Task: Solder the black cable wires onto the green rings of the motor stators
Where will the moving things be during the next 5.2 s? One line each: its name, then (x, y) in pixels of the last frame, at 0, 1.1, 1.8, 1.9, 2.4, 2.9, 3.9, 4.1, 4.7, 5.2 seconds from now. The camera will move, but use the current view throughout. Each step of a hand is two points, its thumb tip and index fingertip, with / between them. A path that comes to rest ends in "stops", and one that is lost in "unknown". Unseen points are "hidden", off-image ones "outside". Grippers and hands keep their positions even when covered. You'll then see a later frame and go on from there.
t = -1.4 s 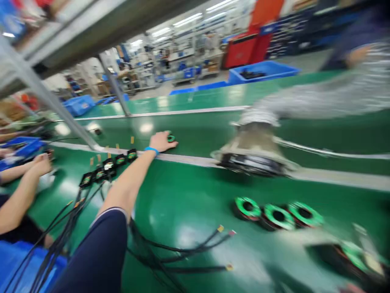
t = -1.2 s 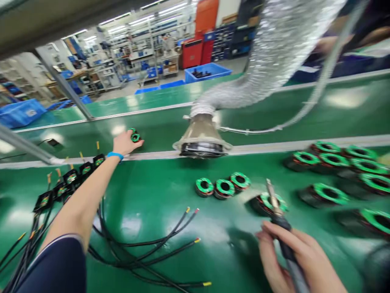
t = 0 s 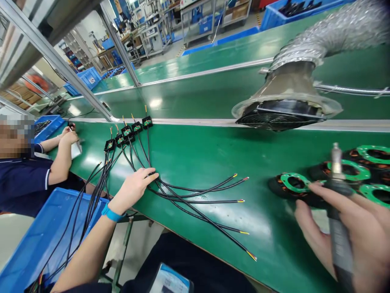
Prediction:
soldering iron: (339, 224) (315, 206) (322, 231) (312, 223) (332, 220) (294, 233) (310, 222) (288, 222) (322, 248) outside
motor stator with green ring: (290, 186) (295, 181) (298, 207) (289, 197) (314, 207) (283, 193) (278, 197) (269, 200) (260, 204) (259, 203)
black cable with square connector box: (168, 185) (163, 160) (177, 173) (177, 173) (183, 172) (176, 171) (175, 174) (176, 175) (178, 177) (181, 176)
left hand: (146, 179)/(157, 175) (206, 177)/(204, 160) (243, 189)/(245, 186) (256, 188)/(257, 183) (272, 193)/(262, 203) (260, 190)/(250, 192) (255, 192)/(256, 195) (257, 193)/(256, 196) (256, 202)/(252, 207) (254, 201)/(251, 206)
right hand: (291, 202)/(305, 183) (299, 191)/(287, 173) (294, 212)/(294, 195) (285, 206)/(285, 189) (287, 194)/(304, 185) (266, 201)/(278, 202) (276, 205)/(286, 189) (254, 200)/(275, 185) (273, 222)/(297, 212) (345, 265)/(320, 255)

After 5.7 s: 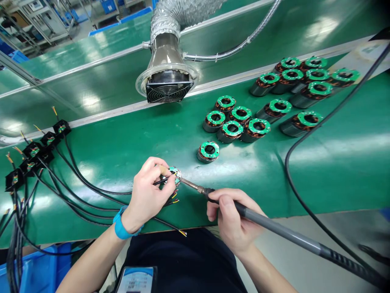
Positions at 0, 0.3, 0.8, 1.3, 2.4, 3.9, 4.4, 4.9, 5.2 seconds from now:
soldering iron: (256, 217) (256, 212) (255, 211) (265, 212) (250, 209) (213, 171) (214, 174) (215, 177) (209, 172)
motor stator with green ring: (174, 177) (175, 177) (177, 176) (179, 177) (182, 177) (151, 165) (87, 93) (71, 91) (71, 91)
motor stator with green ring: (208, 152) (208, 152) (208, 152) (208, 152) (208, 152) (203, 157) (202, 160) (202, 163) (197, 162)
black cable with square connector box: (101, 190) (101, 190) (100, 190) (103, 187) (106, 183) (81, 198) (98, 146) (88, 143) (88, 143)
black cable with square connector box: hidden hidden hidden hidden hidden hidden hidden (119, 219) (105, 187)
left hand: (171, 175)/(171, 181) (172, 176)/(171, 182) (170, 175)/(171, 182) (173, 176)/(172, 182) (173, 176)/(173, 178) (166, 171)/(157, 159) (113, 91)/(107, 96) (85, 204)/(85, 203) (151, 208)/(158, 198)
right hand: (220, 194)/(209, 197) (227, 191)/(215, 193) (219, 190)/(207, 193) (233, 191)/(219, 196) (216, 191)/(205, 193) (195, 170)/(201, 148) unknown

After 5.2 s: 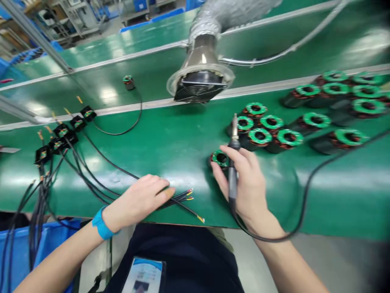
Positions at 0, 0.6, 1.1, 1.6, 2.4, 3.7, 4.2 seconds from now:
soldering iron: (233, 173) (251, 189) (256, 199) (240, 214) (251, 214) (280, 251) (277, 251)
motor stator with green ring: (220, 161) (219, 162) (218, 162) (218, 162) (218, 162) (207, 176) (207, 175)
black cable with square connector box: (125, 171) (123, 166) (125, 168) (123, 166) (119, 177) (121, 170) (120, 171)
left hand: (166, 198)/(173, 191) (197, 173)/(203, 174) (216, 173)/(211, 181) (219, 174)/(205, 174) (202, 187)/(201, 193) (200, 174)/(199, 179) (198, 174)/(200, 178)
right hand: (215, 164)/(220, 147) (217, 174)/(229, 157) (219, 174)/(236, 172) (213, 183)/(228, 193) (220, 189)/(224, 185) (252, 222)/(234, 216) (250, 221)/(231, 214)

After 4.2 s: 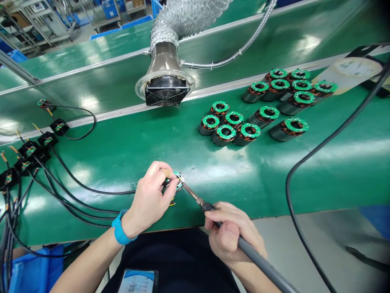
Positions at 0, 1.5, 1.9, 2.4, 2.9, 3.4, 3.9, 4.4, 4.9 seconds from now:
soldering iron: (243, 244) (265, 197) (268, 203) (268, 206) (259, 208) (264, 210) (261, 205) (270, 206) (248, 145)
motor stator with green ring: (177, 181) (184, 179) (188, 179) (190, 180) (187, 178) (192, 175) (194, 174) (195, 174) (192, 183)
black cable with square connector box: (91, 190) (98, 186) (100, 186) (101, 187) (100, 182) (103, 184) (104, 185) (104, 186) (95, 189)
left hand: (174, 179)/(176, 182) (174, 178)/(172, 185) (173, 178)/(172, 185) (172, 185)/(179, 184) (174, 188)/(179, 183) (174, 188)/(179, 183) (175, 186)/(178, 183) (171, 187)/(178, 182) (171, 185)/(177, 183)
right hand: (220, 219)/(204, 215) (236, 180)/(221, 191) (239, 183)/(223, 192) (235, 187)/(221, 197) (228, 189)/(213, 198) (231, 188)/(215, 197) (226, 186)/(211, 194) (241, 185)/(225, 191) (226, 135)/(236, 114)

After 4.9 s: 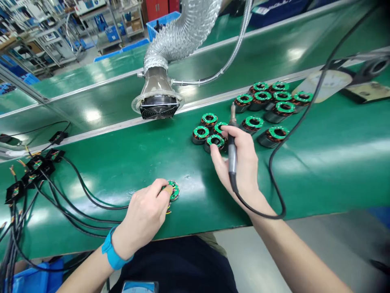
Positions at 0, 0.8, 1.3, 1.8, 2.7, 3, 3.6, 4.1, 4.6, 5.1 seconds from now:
soldering iron: (232, 155) hidden hidden hidden (208, 175) (197, 178) (190, 185) (190, 184) (189, 198) (180, 209)
motor stator with green ring: (172, 191) (82, 106) (35, 126) stops
motor stator with green ring: (214, 144) hidden hidden hidden (196, 167) (184, 168) (170, 173) (166, 177) stops
black cable with square connector box: (94, 199) (79, 174) (72, 157) stops
black cable with square connector box: hidden hidden hidden (106, 228) (98, 191) (89, 196) (80, 201) (74, 204) (69, 209) (80, 216)
left hand: (165, 193)/(171, 192) (108, 109)/(103, 113) (102, 137)/(103, 133) (63, 213)/(71, 212) (163, 182)/(164, 176) (158, 170)/(161, 171) (162, 180)/(165, 183) (160, 191)/(163, 197) (161, 192)/(158, 195) (161, 190)/(158, 192)

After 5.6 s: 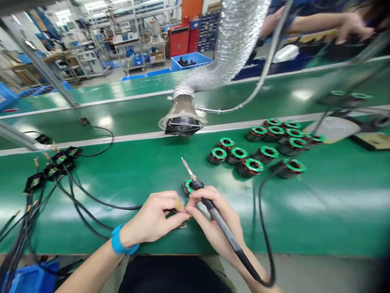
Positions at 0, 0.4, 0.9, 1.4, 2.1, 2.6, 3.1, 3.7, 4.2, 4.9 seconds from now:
soldering iron: (214, 213) (211, 199) (210, 212) (264, 252) (261, 254) (265, 261) (264, 256) (262, 252) (269, 249) (253, 260)
motor stator with green ring: (191, 187) (194, 187) (192, 200) (185, 203) stops
black cable with square connector box: (110, 205) (110, 205) (114, 203) (117, 204) (117, 204) (118, 204) (120, 199) (120, 195) (122, 193) (122, 191)
left hand: (191, 214)/(189, 221) (181, 187)/(180, 193) (184, 189)/(180, 198) (184, 201)/(185, 205) stops
right hand: (192, 201)/(195, 197) (189, 192)/(194, 175) (188, 207)/(195, 189) (237, 220)/(223, 221) (241, 228)/(220, 233) (249, 233)/(226, 236) (246, 230)/(225, 233) (236, 225)/(220, 231) (246, 222)/(228, 229) (229, 230)/(215, 232)

